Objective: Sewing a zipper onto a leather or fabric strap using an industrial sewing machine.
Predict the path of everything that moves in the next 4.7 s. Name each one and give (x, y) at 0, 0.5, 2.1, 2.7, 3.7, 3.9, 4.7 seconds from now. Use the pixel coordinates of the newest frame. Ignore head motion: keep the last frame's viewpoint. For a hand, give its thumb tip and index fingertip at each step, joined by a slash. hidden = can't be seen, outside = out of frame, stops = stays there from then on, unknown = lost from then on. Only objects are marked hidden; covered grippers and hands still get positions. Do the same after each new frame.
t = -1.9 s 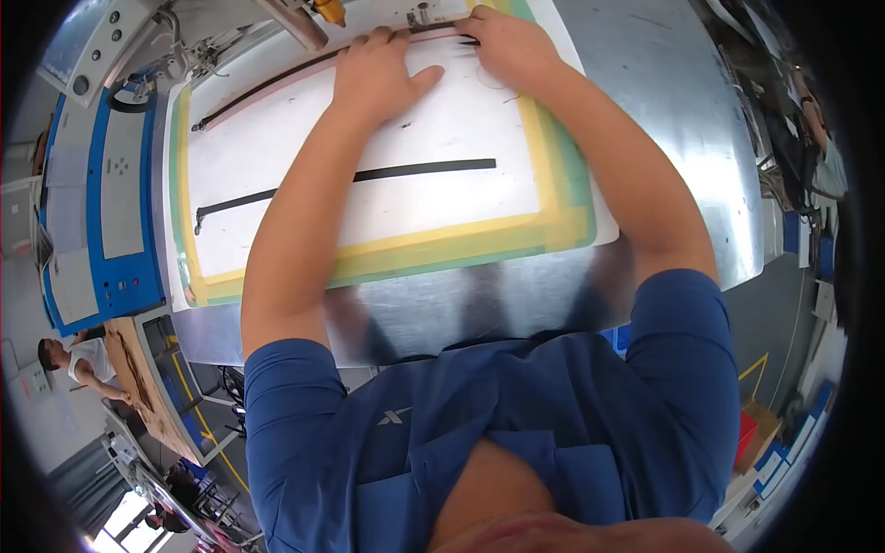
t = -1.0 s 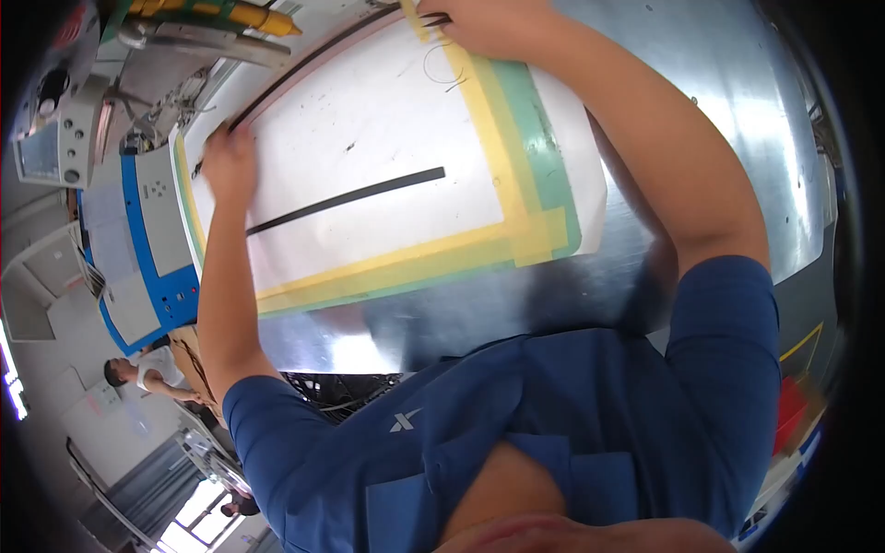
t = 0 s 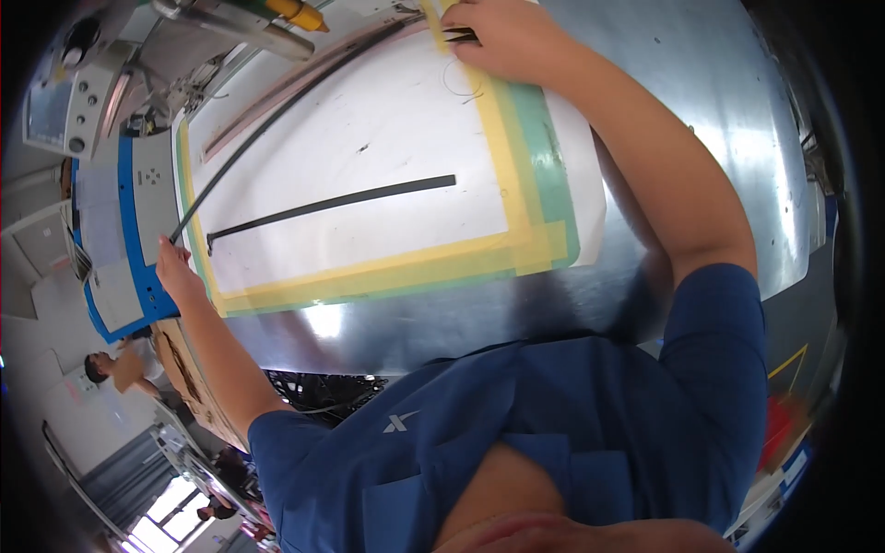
black strap with metal clasp: (274, 116) (294, 190) hidden (783, 318) hidden hidden hidden
black strap with metal clasp: (326, 205) (326, 205) (331, 180) (376, 117) (427, 150) (493, 138) (620, 88)
small black thread snips: (462, 36) (406, 52) hidden hidden hidden (728, 150) (519, 125)
left hand: (159, 236)/(174, 257) (213, 321)/(225, 313) (220, 238)/(217, 218) (243, 216)/(242, 201) (330, 225)/(326, 208) (387, 198)/(380, 182) (431, 64)/(408, 20)
right hand: (470, 43)/(458, 33) (419, 60)/(406, 43) unknown

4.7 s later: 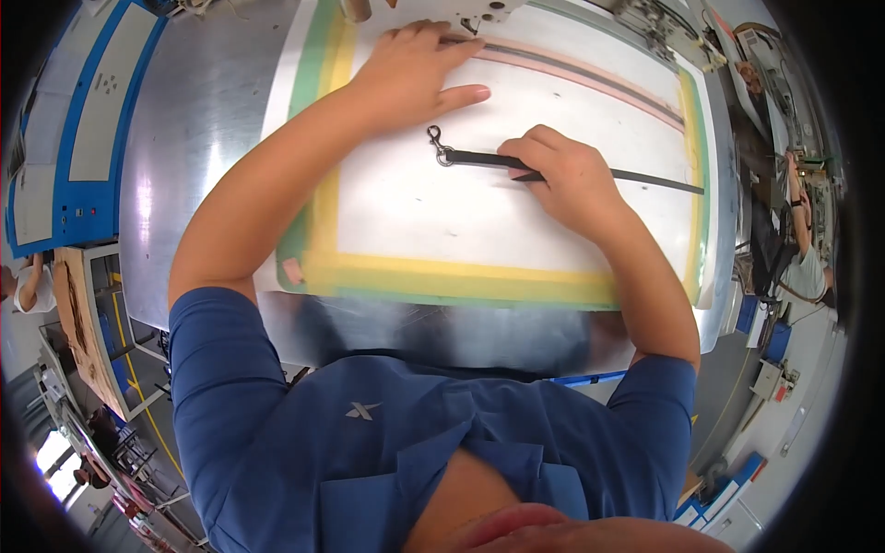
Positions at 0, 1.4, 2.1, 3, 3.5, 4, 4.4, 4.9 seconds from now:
black strap with metal clasp: (608, 174) (586, 73) (584, 74) (552, 70) (583, 81) (584, 79) (575, 75) (595, 77)
small black thread snips: (528, 177) (525, 75) (510, 75) hidden hidden (708, 150) (647, 120) (506, 81)
left hand: (476, 93)/(473, 44) (435, 65)/(467, 50) (426, 72)/(461, 49) (424, 69)/(446, 44) (415, 63)/(456, 40) (420, 69)/(456, 43) (454, 83)/(467, 41) (454, 89)/(461, 50)
right hand: (527, 173)/(510, 156) (526, 69)/(508, 60) (517, 65)/(492, 59) (568, 70)/(593, 63) (680, 125)/(700, 127) (699, 144)/(704, 142) (672, 127)/(674, 124) (509, 80)/(507, 70)

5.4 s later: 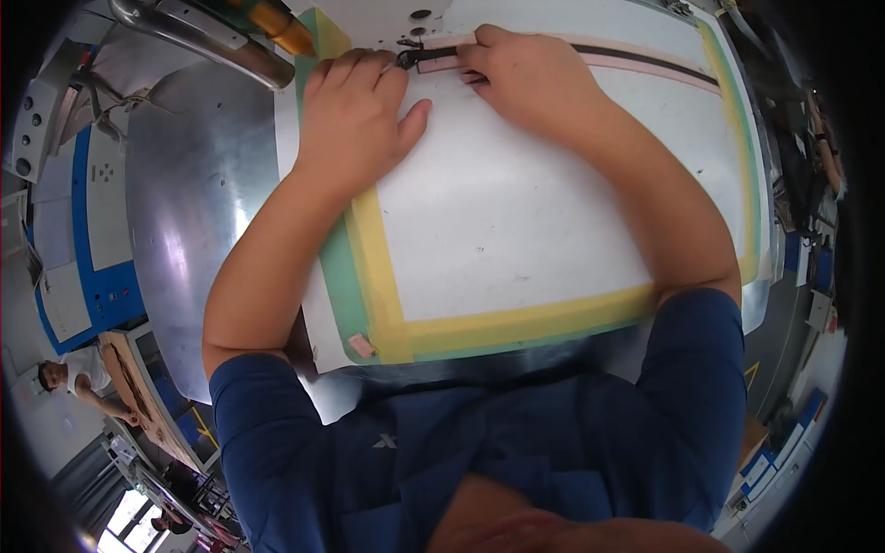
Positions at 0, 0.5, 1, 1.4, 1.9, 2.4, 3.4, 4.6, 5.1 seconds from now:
black strap with metal clasp: (584, 48) (587, 48) (583, 50) (580, 49) (580, 48) (598, 49) (593, 53) (486, 49) (451, 50)
small black thread snips: (474, 77) (473, 80) (470, 84) (469, 84) (468, 88) (461, 89) (483, 78) (512, 77) (573, 74)
left hand: (416, 107)/(405, 69) (424, 108)/(411, 57) (426, 110)/(410, 57) (426, 110)/(412, 57) (429, 108)/(410, 56) (435, 107)/(418, 57) (433, 110)/(408, 65) (442, 108)/(408, 66) (429, 104)/(394, 65)
right hand: (485, 77)/(483, 69) (484, 75)/(482, 71) (487, 75)/(482, 72) (486, 76)/(484, 78) (489, 77)/(484, 72) (483, 79)/(472, 73) (502, 80)/(486, 59) (527, 87)/(518, 65) (581, 82)/(577, 65)

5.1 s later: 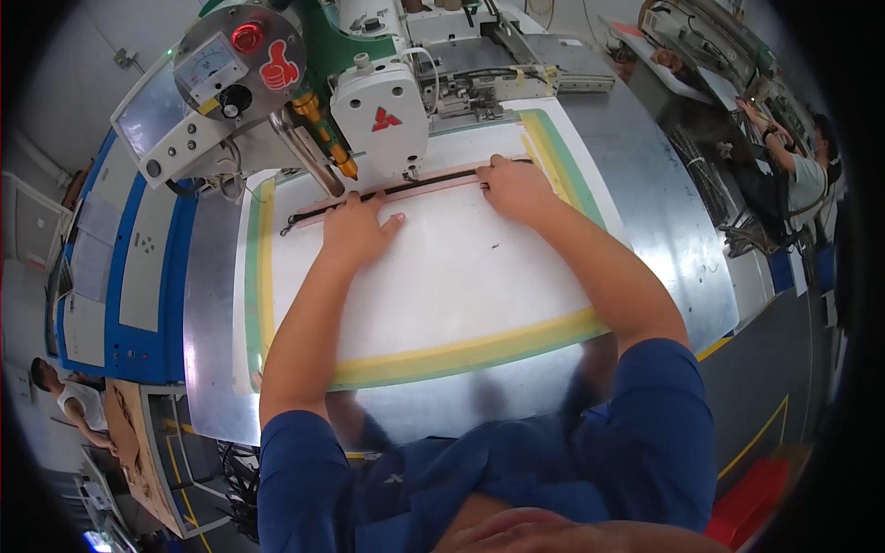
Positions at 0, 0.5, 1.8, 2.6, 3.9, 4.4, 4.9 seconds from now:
black strap with metal clasp: (408, 185) (377, 195) (336, 206) (325, 209) (345, 196) stops
small black thread snips: (485, 187) (470, 190) (439, 198) (438, 202) (451, 176) (453, 162) (454, 148)
left hand: (396, 218)/(378, 197) (408, 222)/(384, 199) (414, 224)/(390, 198) (402, 227)/(376, 194) (292, 249)/(278, 226) stops
right hand: (489, 190)/(489, 180) (477, 193)/(475, 183) (440, 203)/(439, 191) (438, 202)/(427, 189) (439, 185)/(434, 174) (422, 185)/(425, 180) (453, 176)/(459, 165)

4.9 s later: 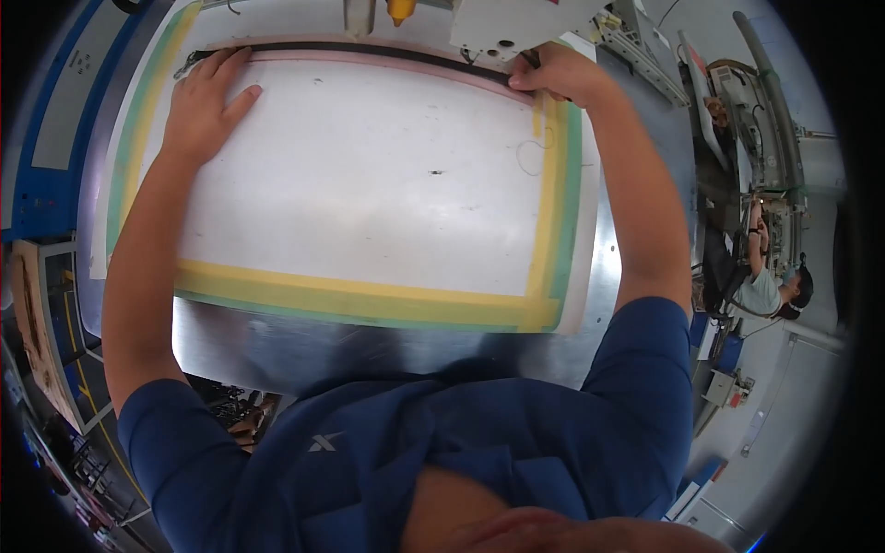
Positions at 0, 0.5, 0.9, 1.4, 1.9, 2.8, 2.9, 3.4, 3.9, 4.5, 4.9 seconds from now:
black strap with metal clasp: (362, 48) (369, 50) (368, 49) (374, 51) (401, 54) (373, 51) (371, 50) (369, 51) stops
small black thread snips: (531, 58) (531, 55) (542, 59) (556, 64) (544, 63) (522, 64) (530, 65) (558, 72) (562, 85) (567, 100) (570, 111)
left hand: (249, 87)/(241, 50) (249, 82)/(235, 44) (244, 73)/(210, 48) (208, 47)/(192, 43) (342, 96)/(348, 57) (450, 116)/(455, 66) (452, 116)/(455, 68) (443, 111)/(434, 64) (445, 116)/(416, 76) (281, 79)/(237, 64) (265, 73)/(221, 64)
right hand: (511, 86)/(522, 77) (496, 70)/(519, 67) (484, 74)/(509, 65) (526, 79)/(548, 80) (508, 82)/(532, 87) (501, 77)/(521, 77) (493, 73)/(510, 69) (526, 95)/(551, 87) (498, 81)/(524, 74) (492, 74)/(516, 62) (549, 80)/(546, 78)

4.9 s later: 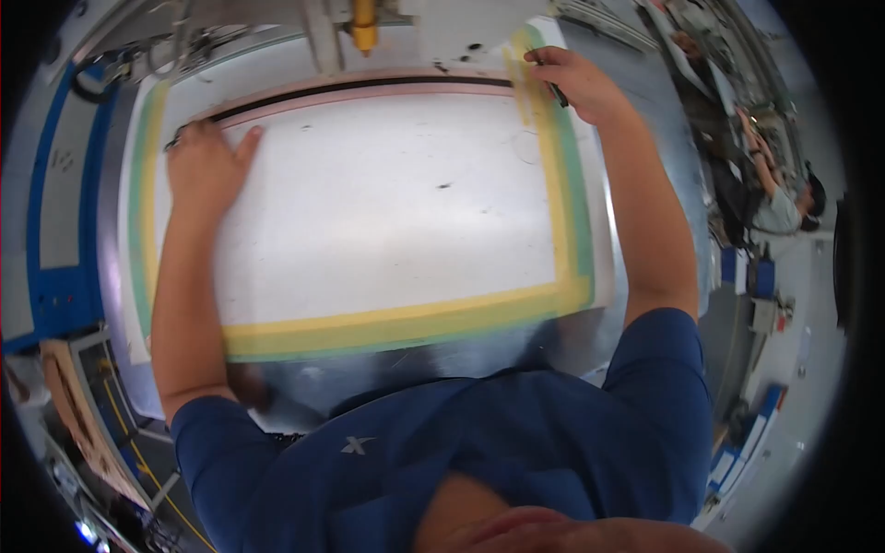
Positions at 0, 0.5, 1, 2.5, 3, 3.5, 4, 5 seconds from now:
black strap with metal clasp: (346, 86) (342, 86) (333, 86) (340, 86) (396, 80) (477, 78) (562, 87) (555, 87)
small black thread snips: (556, 91) (533, 99) (490, 90) (498, 95) (546, 105) (598, 109) (484, 80) (488, 77)
left hand: (256, 131)/(209, 132) (254, 130)/(209, 135) (254, 129)/(207, 136) (255, 129)/(206, 131) (278, 136)/(239, 111) (359, 132)/(331, 89) (446, 142)/(432, 89) (428, 121)/(418, 75)
right hand: (528, 67)/(524, 65) (522, 100)/(526, 89) (487, 98)/(490, 79) (511, 101)/(499, 83) (556, 109)/(545, 91) (597, 109)/(592, 100) (492, 82)/(488, 81) (489, 78)/(485, 78)

